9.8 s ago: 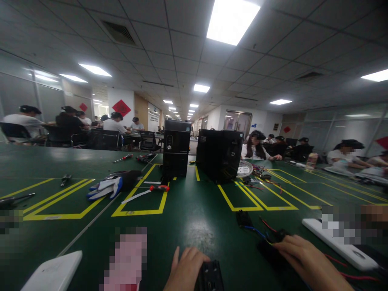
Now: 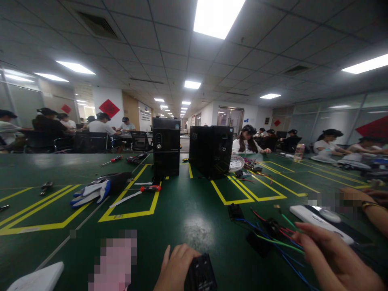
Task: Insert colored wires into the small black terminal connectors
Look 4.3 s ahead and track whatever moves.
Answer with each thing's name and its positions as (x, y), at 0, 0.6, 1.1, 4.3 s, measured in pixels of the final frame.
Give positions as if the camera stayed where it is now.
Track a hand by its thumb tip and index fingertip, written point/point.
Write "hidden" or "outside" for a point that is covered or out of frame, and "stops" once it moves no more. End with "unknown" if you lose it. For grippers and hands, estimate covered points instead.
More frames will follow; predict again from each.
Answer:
yellow-green wire: (278, 242) (271, 240) (270, 240) (278, 243)
left hand: outside/(201, 262) (203, 282)/(200, 259) (204, 282)/(201, 259) unknown
right hand: (301, 237)/(296, 224) (279, 236)/(274, 239) (279, 238)/(272, 243) (274, 227)/(269, 217)

